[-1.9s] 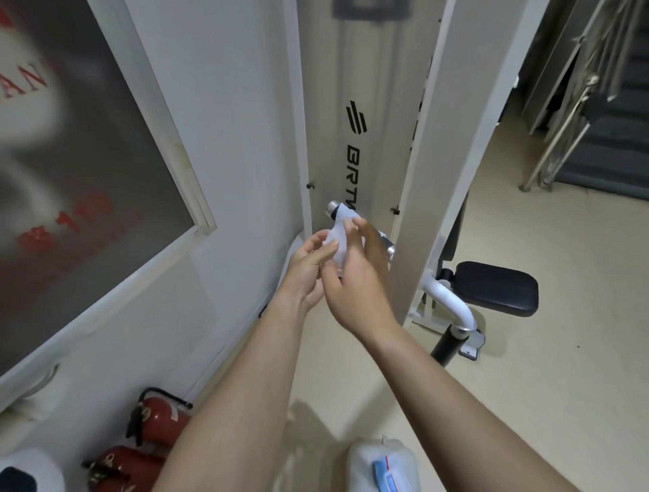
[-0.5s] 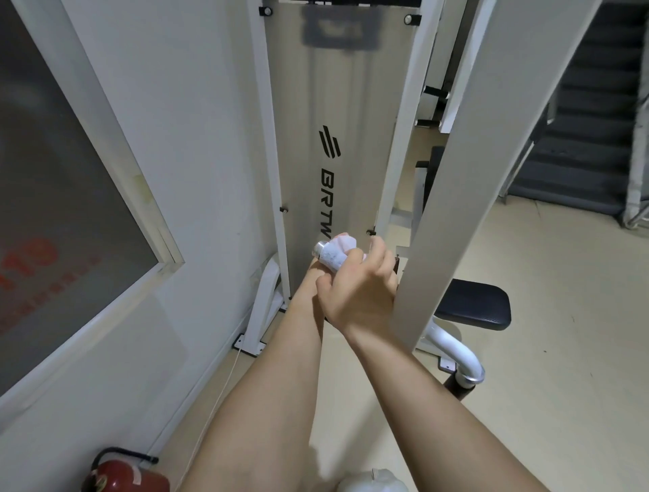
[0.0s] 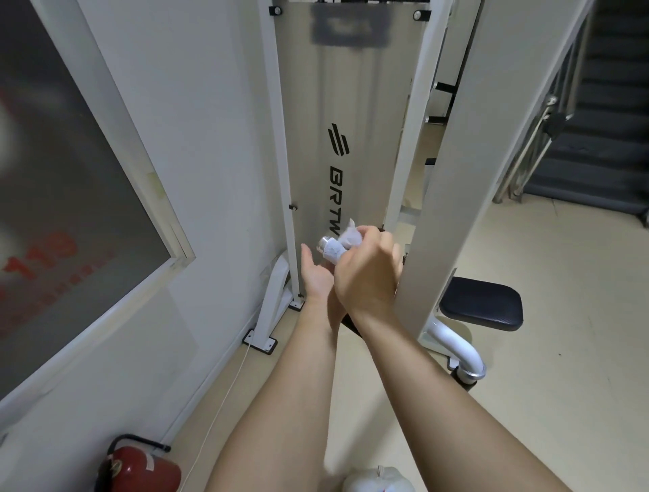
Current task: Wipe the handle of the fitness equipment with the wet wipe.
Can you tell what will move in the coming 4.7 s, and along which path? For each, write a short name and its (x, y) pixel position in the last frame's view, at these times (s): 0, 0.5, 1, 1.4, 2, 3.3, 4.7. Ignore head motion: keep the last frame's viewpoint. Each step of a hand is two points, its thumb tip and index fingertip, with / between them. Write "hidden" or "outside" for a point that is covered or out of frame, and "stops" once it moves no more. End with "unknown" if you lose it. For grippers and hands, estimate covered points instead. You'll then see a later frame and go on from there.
white wet wipe: (341, 243) (352, 263) (366, 272) (357, 270) (363, 272) (368, 273) (363, 265)
white machine arm with black handles: (464, 198) (453, 200) (468, 202) (463, 212) (467, 214) (463, 210) (463, 208)
right hand: (357, 246)/(360, 232) (370, 312)/(363, 298) (405, 259)/(441, 250) (403, 265)/(442, 271) (411, 264)/(448, 266) (404, 264)/(445, 269) (397, 256)/(439, 258)

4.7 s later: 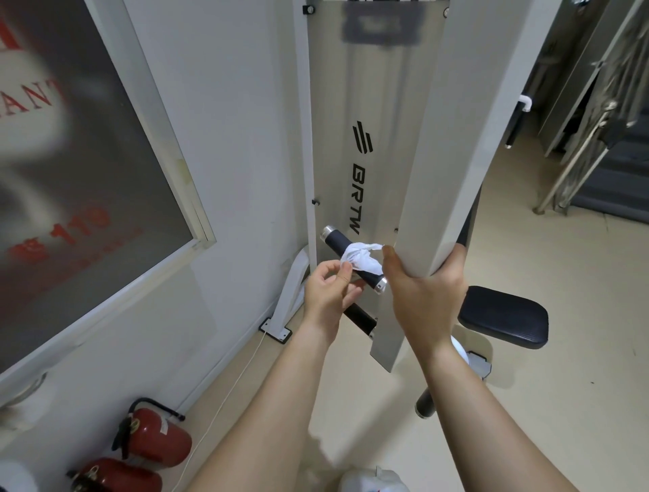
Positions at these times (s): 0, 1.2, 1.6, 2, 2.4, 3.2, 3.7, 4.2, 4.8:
white wet wipe: (361, 258) (342, 264) (335, 263) (344, 257) (331, 236) (608, 364) (610, 256) (573, 185) (572, 135)
white machine arm with black handles: (440, 201) (439, 203) (442, 203) (439, 201) (442, 201) (542, 265) (542, 265) hidden hidden
left hand: (349, 266)/(351, 273) (343, 273)/(341, 267) (335, 267)/(338, 255) (347, 265)/(356, 257) (329, 252)/(331, 251) (584, 344)/(580, 356) (596, 249)/(608, 259) (586, 185)/(583, 190) (566, 132)/(557, 139)
right hand: (384, 248)/(428, 253) (385, 248)/(430, 252) (388, 247)/(433, 252) (389, 246)/(430, 253) (390, 245)/(431, 251) (648, 376)/(607, 384) (631, 237)/(626, 243) (582, 164)/(569, 167) (591, 130)/(580, 129)

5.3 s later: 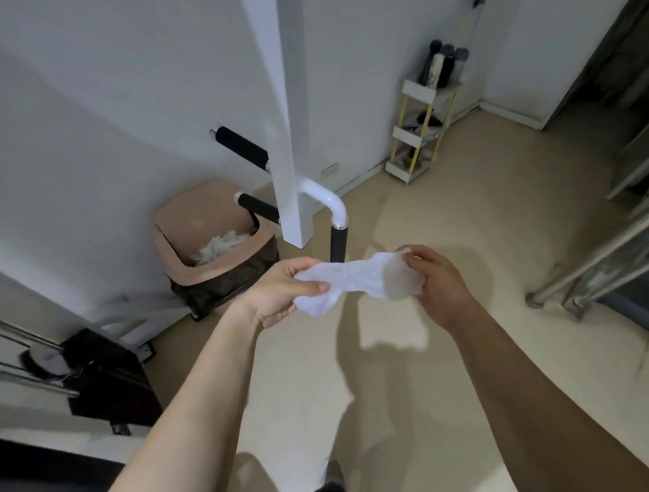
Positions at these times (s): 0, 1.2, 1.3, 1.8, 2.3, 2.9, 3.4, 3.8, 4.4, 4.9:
white wet wipe: (357, 279) (331, 218) (332, 218) (335, 235) (336, 247) (329, 231) (332, 241) (333, 254) (329, 265) (336, 253)
white machine arm with black handles: (284, 132) (284, 132) (284, 132) (284, 132) (284, 132) (288, 146) (295, 136) (293, 142) stops
left hand: (326, 288)/(331, 276) (322, 231)/(326, 228) (324, 234)/(321, 231) (322, 226)/(319, 220) (347, 247)/(345, 253) (323, 237)/(332, 233) (349, 188)/(341, 205) (346, 194)/(336, 209) (344, 199)/(332, 217) (345, 199)/(334, 216)
right hand: (405, 262)/(397, 257) (318, 197)/(314, 193) (319, 202)/(316, 199) (345, 204)/(330, 206) (354, 247)/(332, 225) (316, 250)/(317, 239) (325, 247)/(339, 246) (326, 257)/(335, 260) (325, 273)/(336, 268) (325, 263)/(335, 259)

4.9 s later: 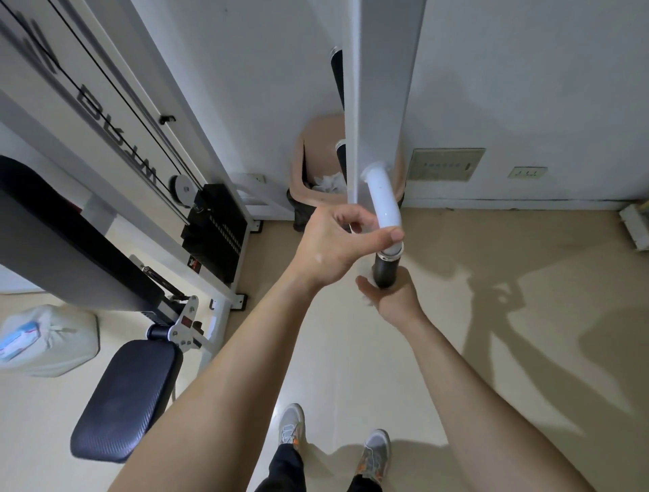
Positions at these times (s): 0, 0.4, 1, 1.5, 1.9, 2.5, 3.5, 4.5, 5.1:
white wet wipe: (372, 279) (370, 263) (367, 236) (365, 233) (371, 296) (258, 280) (219, 196) (317, 101) (344, 104)
white machine arm with black handles: (378, 114) (378, 112) (379, 113) (378, 113) (376, 110) (376, 72) stops
left hand: (401, 230)/(380, 240) (401, 228)/(380, 239) (404, 228)/(385, 236) (401, 229)/(385, 236) (389, 235)/(383, 235) (246, 260)/(245, 262) (217, 174)/(231, 184) (367, 25)/(372, 24) (324, 109)/(337, 118)
right hand: (353, 279)/(363, 284) (354, 280)/(366, 289) (358, 249)/(363, 250) (357, 251)/(360, 247) (362, 294)/(370, 312) (268, 248)/(243, 273) (259, 192)/(250, 173) (297, 125)/(300, 121) (293, 146)/(313, 150)

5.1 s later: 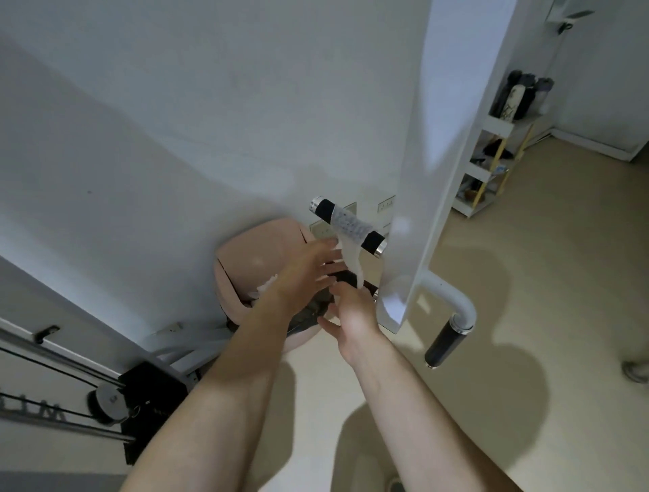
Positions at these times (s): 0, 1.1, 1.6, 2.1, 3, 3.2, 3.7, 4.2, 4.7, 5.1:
white wet wipe: (350, 233) (363, 235) (355, 235) (356, 236) (361, 223) (361, 219) (366, 219) (360, 214) (362, 220) (362, 225)
white machine arm with black handles: (426, 188) (426, 188) (432, 191) (426, 191) (430, 165) (432, 162) (439, 152) (441, 156) stops
left hand: (340, 245)/(345, 245) (353, 216)/(370, 225) (362, 214)/(369, 205) (364, 216)/(378, 209) (373, 193)/(370, 204) (366, 193)/(358, 203) (384, 199)/(373, 208) (395, 208)/(386, 215) (399, 213)/(388, 226) (357, 192)/(362, 207)
right hand: (329, 286)/(334, 279) (343, 250)/(335, 266) unknown

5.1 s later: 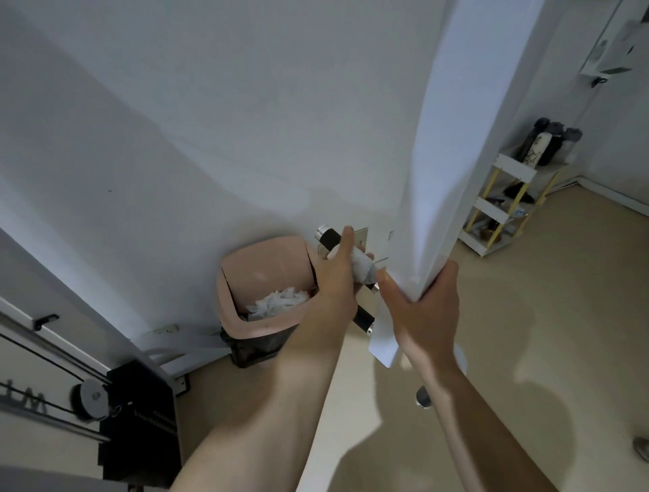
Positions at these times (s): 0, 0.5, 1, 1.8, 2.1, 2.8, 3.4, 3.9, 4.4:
white wet wipe: (357, 265) (350, 254) (336, 234) (339, 257) (353, 267) (348, 261) (319, 298) (257, 327) (265, 335)
white machine arm with black handles: (439, 211) (439, 208) (438, 205) (438, 209) (441, 206) (442, 206) (423, 246) stops
left hand: (356, 232)/(359, 246) (328, 233)/(328, 244) (309, 208)/(307, 216) (333, 252)/(344, 248) (344, 262)/(356, 255) (342, 250)/(346, 243) (307, 284)/(309, 281) (229, 302)/(233, 307) (226, 329)/(229, 333)
right hand: (378, 275)/(418, 272) (379, 270)/(418, 267) (384, 268)/(422, 265) (382, 267)/(421, 267) (384, 264)/(425, 265) (386, 262)/(427, 264) (352, 331)/(358, 318) (284, 331)/(286, 337) (286, 319)/(290, 331)

